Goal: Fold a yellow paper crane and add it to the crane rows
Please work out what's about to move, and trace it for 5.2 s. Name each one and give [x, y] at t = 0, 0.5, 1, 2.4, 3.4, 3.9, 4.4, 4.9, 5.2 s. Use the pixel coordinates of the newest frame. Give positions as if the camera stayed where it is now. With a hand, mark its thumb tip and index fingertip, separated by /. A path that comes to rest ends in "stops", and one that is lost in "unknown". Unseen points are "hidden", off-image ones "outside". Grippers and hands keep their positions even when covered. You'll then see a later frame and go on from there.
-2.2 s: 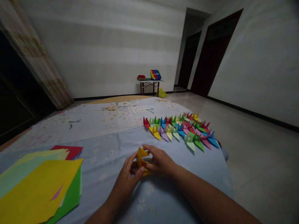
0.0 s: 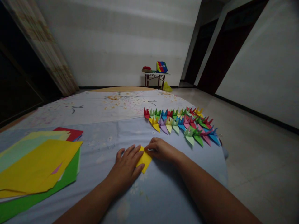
left hand: [142, 165]/[144, 154] [145, 167]/[145, 150] [142, 172]/[141, 158] [142, 168]/[141, 160] [143, 170]/[144, 160] [144, 171]/[146, 160] [148, 191]/[146, 168] [141, 170]/[143, 166] [143, 172]/[145, 163]
right hand: [149, 153]/[145, 152] [147, 153]/[144, 152] [149, 154]/[148, 155] [143, 154]/[139, 150] [148, 146]/[146, 142] [151, 152]/[148, 152] [146, 153]/[142, 148] [150, 152]/[146, 147] [157, 156]/[148, 152]

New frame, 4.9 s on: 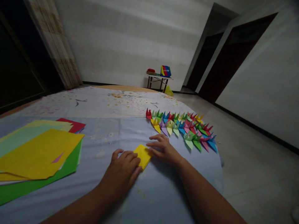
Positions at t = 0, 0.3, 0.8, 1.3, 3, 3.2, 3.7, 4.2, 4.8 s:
left hand: [141, 167]/[143, 163] [142, 170]/[145, 161] [138, 168]/[144, 162] [137, 168]/[143, 161] [138, 177]/[141, 179] [138, 179]/[143, 178] [137, 178]/[147, 176] [137, 179]/[144, 179] [135, 178]/[148, 171]
right hand: [150, 151]/[146, 146] [156, 156]/[148, 151] [151, 156]/[148, 155] [151, 155]/[147, 153] [146, 154]/[148, 152] stops

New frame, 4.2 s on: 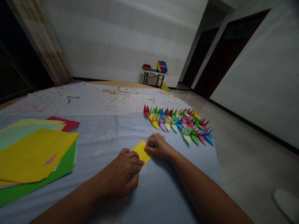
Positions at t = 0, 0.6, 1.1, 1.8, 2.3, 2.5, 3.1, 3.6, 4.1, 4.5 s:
left hand: [138, 176]/[144, 175] [135, 175]/[148, 167] [134, 176]/[147, 168] [134, 178]/[147, 173] [138, 177]/[149, 162] [138, 177]/[149, 163] [137, 177]/[149, 164] [139, 181]/[148, 171] [136, 168]/[143, 164] [136, 164]/[141, 156]
right hand: [145, 150]/[147, 148] [146, 150]/[147, 148] [146, 150]/[147, 148] [146, 150]/[147, 148] [146, 150]/[147, 148] [144, 152]/[143, 142] [151, 141]/[152, 132] [148, 146]/[149, 138] [146, 149]/[148, 142] [144, 153]/[146, 147]

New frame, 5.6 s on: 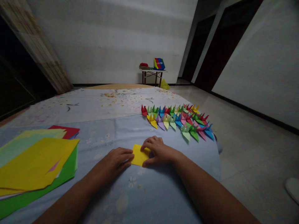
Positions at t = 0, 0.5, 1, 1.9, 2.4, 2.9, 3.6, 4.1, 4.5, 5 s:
left hand: [130, 163]/[135, 158] [132, 155]/[137, 154] [133, 155]/[136, 148] [129, 153]/[133, 155] [130, 152]/[134, 152] [129, 151]/[136, 152] [128, 155]/[134, 150] [131, 150]/[134, 151] [134, 148]/[134, 150] [139, 146]/[139, 148]
right hand: [144, 168]/[141, 152] [142, 162]/[142, 150] [143, 158]/[144, 148] [149, 162]/[140, 160] [148, 163]/[139, 160] [148, 162]/[140, 159] [148, 163]/[140, 158] [148, 162]/[140, 159] [147, 163]/[139, 159] [150, 162]/[138, 152]

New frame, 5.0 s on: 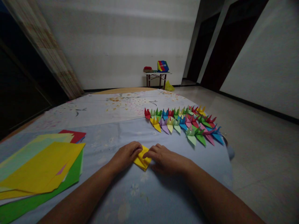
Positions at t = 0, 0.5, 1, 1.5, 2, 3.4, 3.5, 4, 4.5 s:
left hand: [142, 150]/[142, 153] [137, 155]/[141, 152] [136, 170]/[143, 158] [137, 177]/[143, 161] [134, 178]/[144, 166] unknown
right hand: [153, 168]/[141, 157] [153, 169]/[140, 163] [154, 169]/[143, 163] [152, 171]/[142, 168] [155, 175]/[144, 173] [158, 173]/[145, 173] [158, 173]/[145, 172] [158, 172]/[145, 169] [157, 176]/[144, 175]

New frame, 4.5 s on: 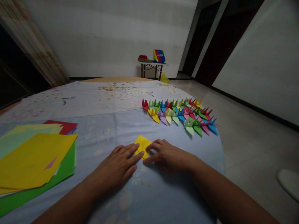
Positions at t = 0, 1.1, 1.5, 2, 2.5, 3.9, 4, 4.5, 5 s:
left hand: [136, 167]/[144, 155] [134, 168]/[145, 158] [133, 166]/[145, 157] [132, 166]/[145, 157] [131, 167]/[145, 156] [129, 170]/[142, 153] [128, 171]/[142, 153] [129, 169]/[142, 153] [130, 165]/[142, 153]
right hand: [157, 165]/[144, 165] [159, 163]/[145, 162] [159, 162]/[143, 160] [159, 164]/[145, 166] [156, 159]/[142, 154] [154, 159]/[141, 153] [154, 159]/[141, 153] [153, 160]/[141, 156] [152, 165]/[143, 163]

